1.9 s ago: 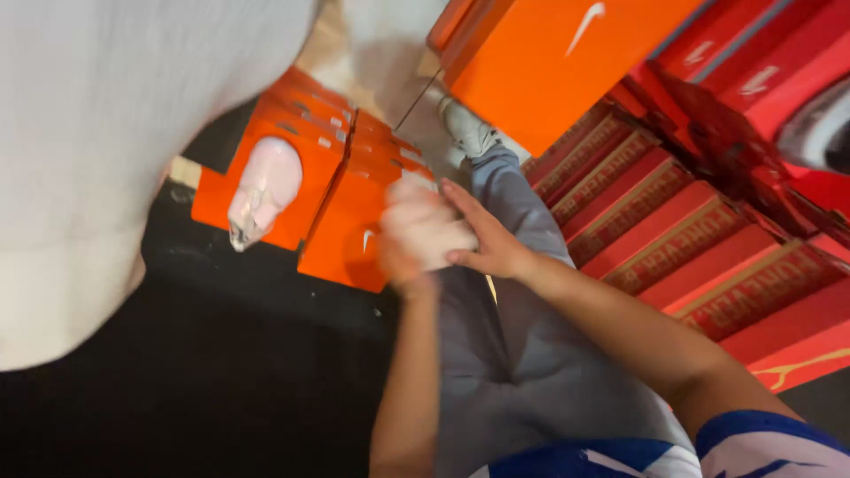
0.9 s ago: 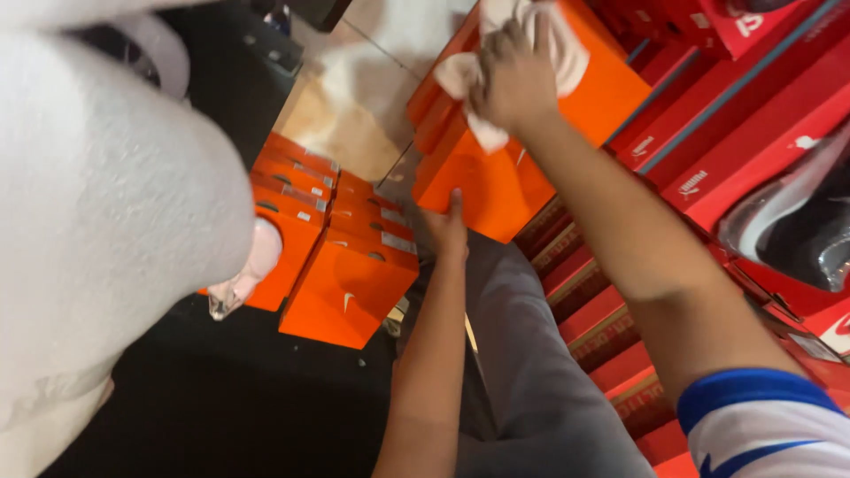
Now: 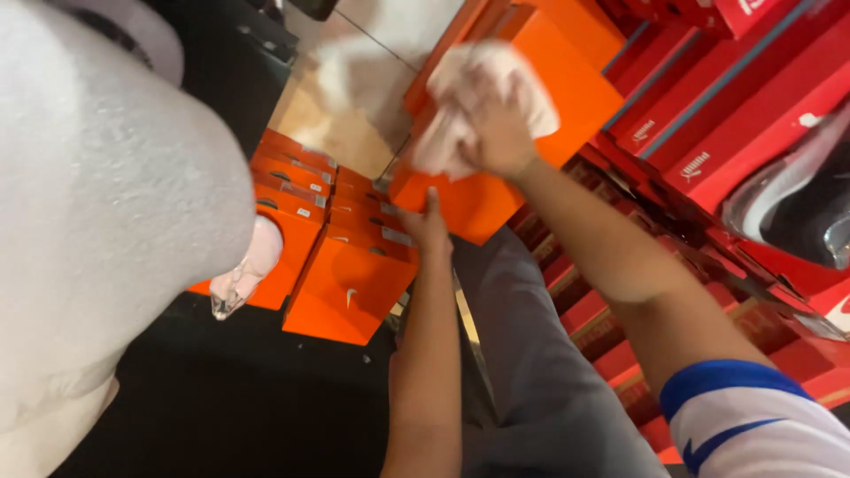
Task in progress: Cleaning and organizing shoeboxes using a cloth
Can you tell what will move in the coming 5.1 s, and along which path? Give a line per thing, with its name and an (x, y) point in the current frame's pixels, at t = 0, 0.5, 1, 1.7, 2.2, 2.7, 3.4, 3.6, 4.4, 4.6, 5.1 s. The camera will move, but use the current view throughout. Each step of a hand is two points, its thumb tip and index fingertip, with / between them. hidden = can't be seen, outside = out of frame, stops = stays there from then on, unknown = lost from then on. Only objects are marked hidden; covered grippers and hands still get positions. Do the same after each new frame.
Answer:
pale pink cloth: (481, 104) (555, 39) (550, 72) (523, 118) (489, 94) (488, 98) (446, 137) (454, 139) (446, 105) (437, 100) (546, 195)
orange Nike shoebox: (511, 133) (496, 134) (491, 124) (463, 104) (468, 118) (483, 121) (510, 115) (519, 110) (514, 109) (501, 109) (496, 151)
left hand: (434, 194)/(414, 188) (423, 183)/(406, 180) (424, 177)/(401, 169) (399, 171)/(385, 169) (406, 162)/(387, 158) (387, 165)/(391, 159) (404, 170)/(393, 151) (402, 170)/(391, 154) (437, 105)/(413, 85) (428, 78)/(423, 84) (550, 196)/(528, 157)
right hand: (462, 135)/(458, 86) (579, 27)/(585, 28) (528, 97)/(560, 55) (531, 123)/(505, 117) (452, 122)/(489, 84) (456, 126)/(477, 78) (410, 176)/(419, 138) (417, 189)/(434, 137) (495, 141)/(546, 93) (493, 148)/(540, 97) (581, 213)/(581, 181)

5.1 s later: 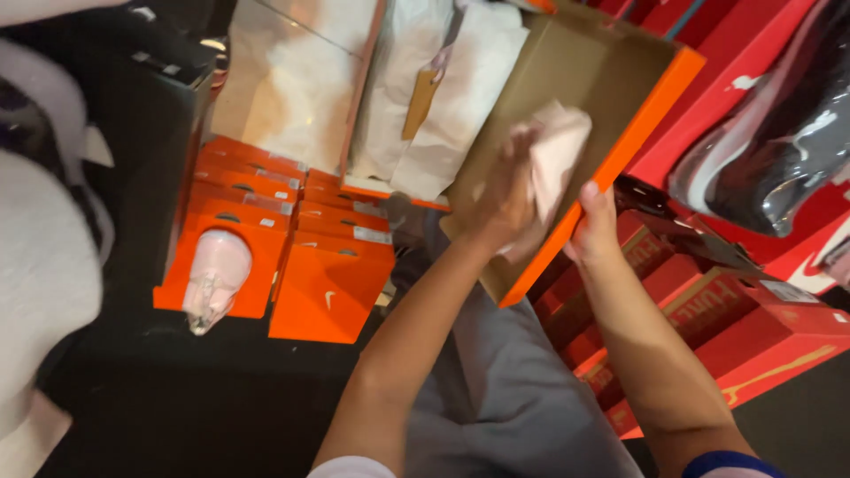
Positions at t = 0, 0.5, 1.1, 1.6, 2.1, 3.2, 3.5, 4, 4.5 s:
pale pink cloth: (551, 173) (566, 180) (508, 215) (397, 247) (442, 241) (302, 361) stops
orange Nike shoebox: (498, 126) (504, 123) (526, 119) (501, 121) (483, 145) (321, 293) stops
left hand: (556, 174)/(531, 131) (561, 206)/(563, 181) (510, 246)/(505, 198) (355, 240)/(348, 227) (420, 195)/(407, 191) (251, 328)/(271, 330) (251, 326)/(269, 328) (252, 324)/(268, 326) (250, 317)/(266, 319)
right hand: (591, 191)/(591, 156) (609, 198)/(601, 165) (618, 182)/(611, 147) (521, 71)/(577, 3) (544, 99)/(565, 59) (345, 288)/(351, 231) stops

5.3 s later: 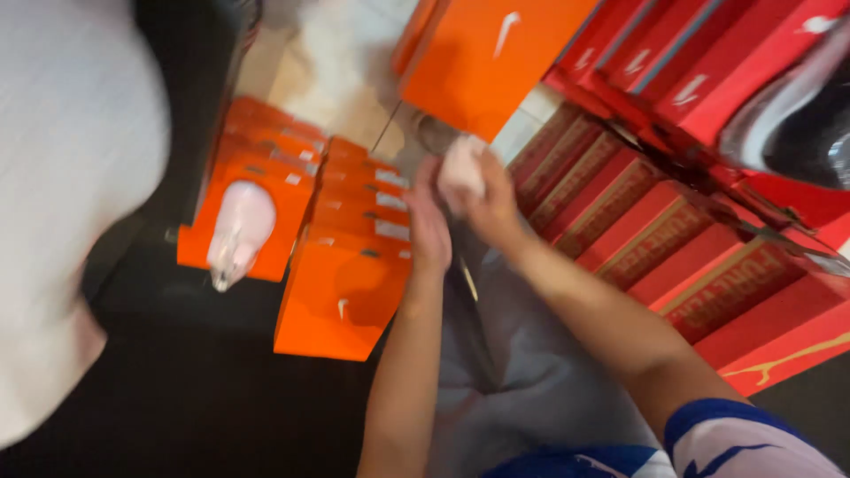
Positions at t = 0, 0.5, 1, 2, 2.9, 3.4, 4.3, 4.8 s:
pale pink cloth: (461, 173) (503, 102) (539, 41) outside outside outside outside outside
orange Nike shoebox: (498, 50) (485, 53) (461, 61) outside outside outside outside outside
left hand: (402, 195)/(430, 155) (432, 109)/(427, 103) (389, 92)/(397, 92) outside outside outside outside outside

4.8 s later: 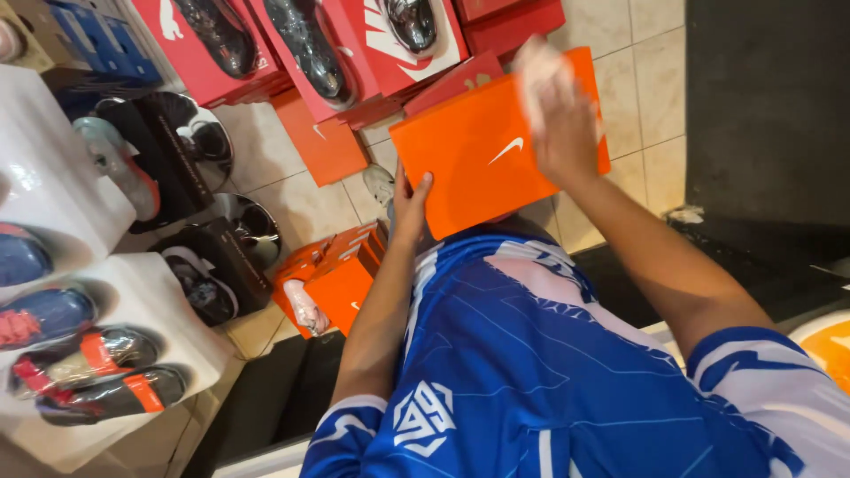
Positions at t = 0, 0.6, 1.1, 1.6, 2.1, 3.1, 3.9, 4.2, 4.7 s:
pale pink cloth: (545, 82) (590, 66) (573, 178) (474, 237) (385, 160) (389, 175) (487, 182) (543, 270) (532, 230)
orange Nike shoebox: (502, 146) (497, 137) (511, 130) (509, 118) (500, 121) (485, 122) (511, 170) (519, 165) (521, 176)
left hand: (433, 168)/(401, 151) (422, 166)/(400, 151) (437, 165)/(413, 149) (438, 154)/(402, 132) (383, 174)/(369, 161) (382, 172)/(376, 168) (502, 252)/(477, 178) (510, 313)/(529, 276) (509, 263)/(548, 243)
right hand: (539, 130)/(540, 86) (589, 53)/(587, 50) (604, 166)/(587, 152) (492, 210)/(487, 216) (518, 123)/(536, 106) (547, 120)/(576, 75) (644, 208)/(620, 175) (643, 223)/(612, 181) (644, 231)/(626, 176)

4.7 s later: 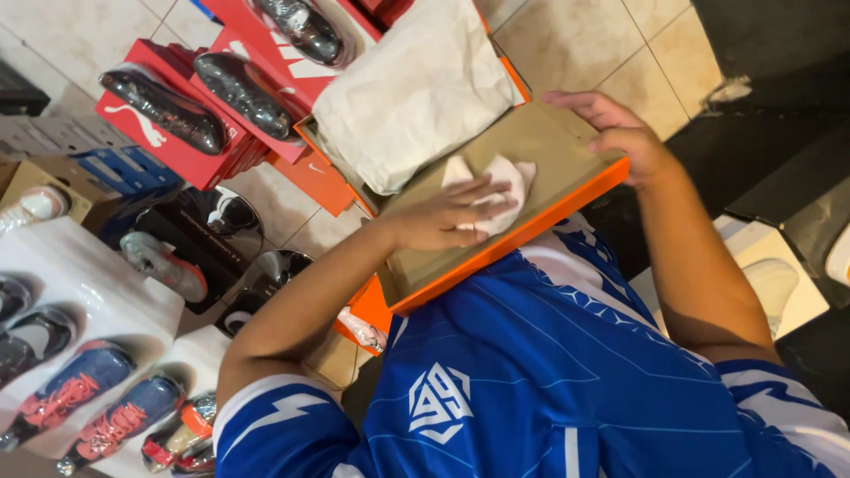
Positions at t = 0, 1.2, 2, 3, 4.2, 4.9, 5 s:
pale pink cloth: (491, 193) (452, 179) (280, 139) (303, 150) (384, 247) (397, 207) (402, 199)
orange Nike shoebox: (452, 146) (432, 148) (430, 124) (445, 123) (420, 115) (448, 115) (452, 107)
left hand: (483, 233)/(511, 199) (446, 207)/(463, 182) (360, 108)/(340, 62) (376, 95)/(334, 83) (376, 228)/(354, 198) (378, 163)/(373, 159) (375, 167)/(371, 154)
right hand: (600, 148)/(559, 101) (574, 140)/(532, 95) (554, 95)/(516, 75) (412, 54)/(418, 28) (564, 103)/(547, 63) (539, 66)/(531, 54) (545, 62)/(533, 51)

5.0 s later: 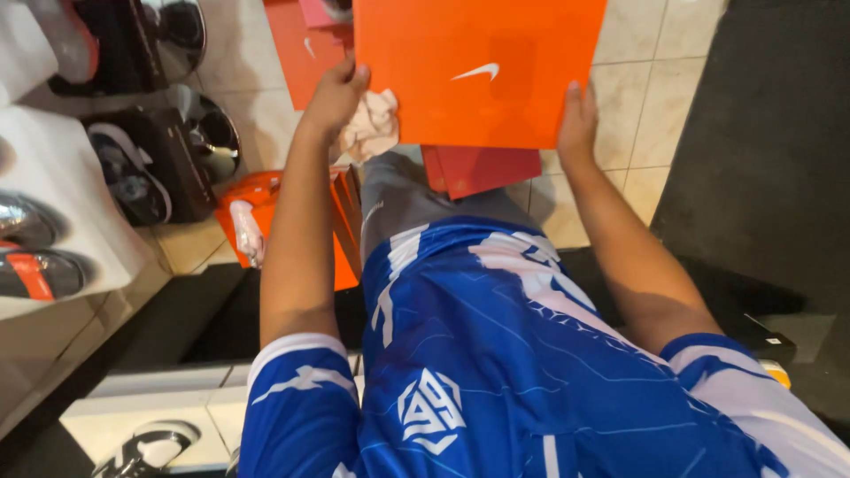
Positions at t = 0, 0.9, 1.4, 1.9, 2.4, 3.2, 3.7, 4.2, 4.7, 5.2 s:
pale pink cloth: (371, 125) (395, 129) (383, 138) (225, 241) (243, 309) (237, 320) (279, 328) (269, 326) (255, 326) (227, 315)
orange Nike shoebox: (474, 69) (497, 79) (480, 65) (301, 127) (190, 225) (217, 275) (236, 277) (232, 275) (227, 277) (212, 271)
left hand: (362, 73)/(366, 57) (385, 69)/(374, 39) (374, 75)/(361, 46) (209, 204)/(198, 168) (203, 295)/(219, 285) (197, 312)/(230, 314) (238, 322)/(262, 326) (229, 318)/(255, 322) (216, 316)/(244, 320) (193, 301)/(220, 312)
right hand: (575, 89)/(571, 71) (580, 62)/(583, 62) (566, 74)/(565, 70) (400, 105)/(413, 93) (167, 179)/(161, 149) (212, 251)/(215, 228) (203, 249)/(210, 227) (209, 247)/(212, 226) stops

